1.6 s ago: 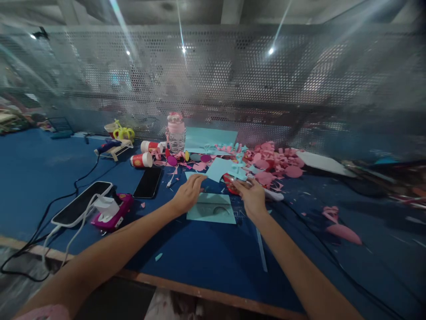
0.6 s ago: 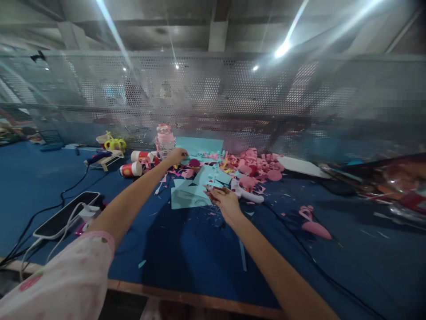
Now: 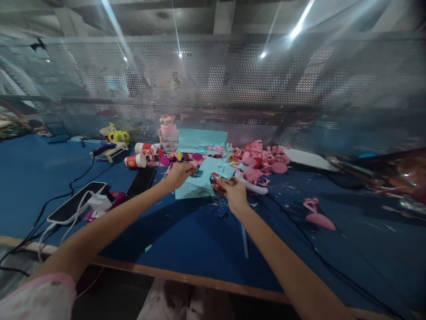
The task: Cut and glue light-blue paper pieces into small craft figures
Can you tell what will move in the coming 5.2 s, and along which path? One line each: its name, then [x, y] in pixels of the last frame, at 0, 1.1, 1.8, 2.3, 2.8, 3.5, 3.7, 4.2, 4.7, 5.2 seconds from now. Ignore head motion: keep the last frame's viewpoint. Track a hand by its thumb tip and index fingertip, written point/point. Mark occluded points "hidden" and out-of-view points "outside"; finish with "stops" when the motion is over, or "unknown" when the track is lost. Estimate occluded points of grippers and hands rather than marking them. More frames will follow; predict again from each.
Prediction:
light-blue paper sheet: [193, 189] [193, 189] [189, 175] [199, 169] stops
light-blue paper figure: [226, 172] [203, 177] [182, 162] [182, 163] [183, 166] [191, 170] [194, 172] [191, 171] stops
light-blue paper disc: hidden [205, 210] [205, 210] [204, 210] [195, 188] stops
white hot glue gun: [249, 184] [249, 184] [249, 184] [249, 184] [249, 184] [242, 177] [250, 170] [216, 181] stops
left hand: [196, 170]/[198, 172] [203, 190]/[202, 183] [183, 166]/[180, 163] [184, 167]/[181, 164] [185, 171]/[181, 167] [192, 182]/[189, 171] stops
right hand: [217, 178]/[228, 177] [200, 191]/[206, 182] [193, 183]/[191, 171] [197, 210]/[202, 190] [196, 186]/[199, 177] [247, 185]/[249, 174] [247, 176]/[247, 177] [219, 184]/[220, 193] stops

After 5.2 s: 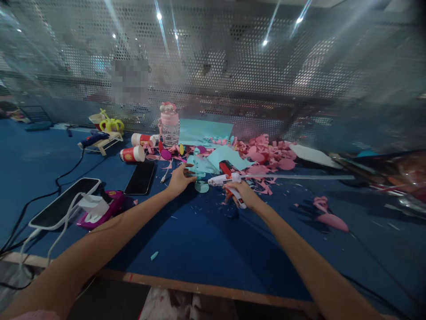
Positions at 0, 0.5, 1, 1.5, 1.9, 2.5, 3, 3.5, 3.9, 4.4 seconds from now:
light-blue paper figure: [196, 166] [197, 165] [198, 165] [205, 169] [210, 164] [208, 174] stops
white hot glue gun: [228, 180] [262, 168] [264, 185] [266, 191] stops
left hand: [198, 178]/[194, 166] [198, 177]/[192, 165] [199, 176]/[193, 160] [206, 185]/[201, 164] [200, 188]/[192, 159] [201, 194]/[196, 165] stops
right hand: [226, 184]/[228, 191] [256, 176]/[252, 176] [263, 192]/[272, 183] [204, 177]/[207, 173] [207, 169]/[212, 169] [206, 174]/[209, 174] [204, 176]/[207, 176] stops

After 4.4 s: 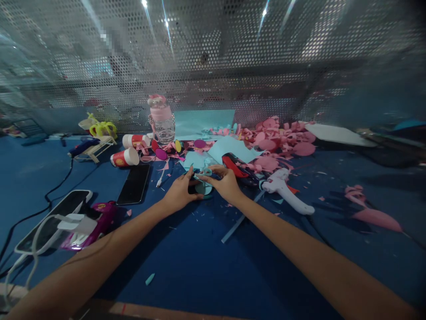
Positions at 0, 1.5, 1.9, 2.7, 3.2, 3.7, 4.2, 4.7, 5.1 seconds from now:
light-blue paper disc: [203, 188] [203, 188] [203, 188] [204, 187] [203, 186] [205, 179] [207, 182] stops
left hand: [203, 196]/[196, 166] [205, 200]/[192, 163] [204, 200]/[193, 164] [197, 185]/[189, 168] [196, 184]/[190, 169] [194, 177]/[195, 172] [199, 183]/[199, 173] [202, 187]/[199, 172] [201, 187]/[198, 172]
right hand: [201, 176]/[204, 175] [203, 175]/[207, 173] [201, 176]/[205, 175] [201, 177]/[203, 175] [205, 174]/[208, 173] [209, 169]/[212, 168] [210, 169]/[214, 168] [210, 170]/[212, 169] [209, 171]/[211, 171]

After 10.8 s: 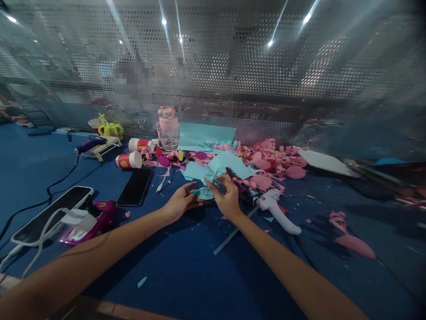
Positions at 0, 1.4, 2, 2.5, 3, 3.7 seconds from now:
light-blue paper figure: [210, 179] [218, 174] hidden hidden [219, 178] [220, 179]
light-blue paper disc: [205, 194] [212, 186] hidden hidden [215, 187] [217, 186]
left hand: [199, 193]/[198, 182] [200, 208]/[215, 199] [169, 231]/[165, 201] [203, 219]/[209, 196] [195, 202]/[187, 196] [194, 182]/[192, 191]
right hand: [209, 183]/[210, 183] [219, 173]/[221, 173] unknown

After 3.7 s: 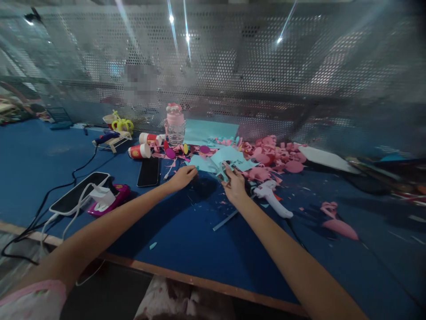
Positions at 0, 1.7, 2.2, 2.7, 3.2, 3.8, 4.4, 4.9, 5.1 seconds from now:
left hand: [199, 171]/[196, 179] [215, 173]/[215, 174] [214, 171]/[213, 165] [215, 172]/[214, 160] [216, 176]/[213, 159] [197, 167]/[212, 170] stops

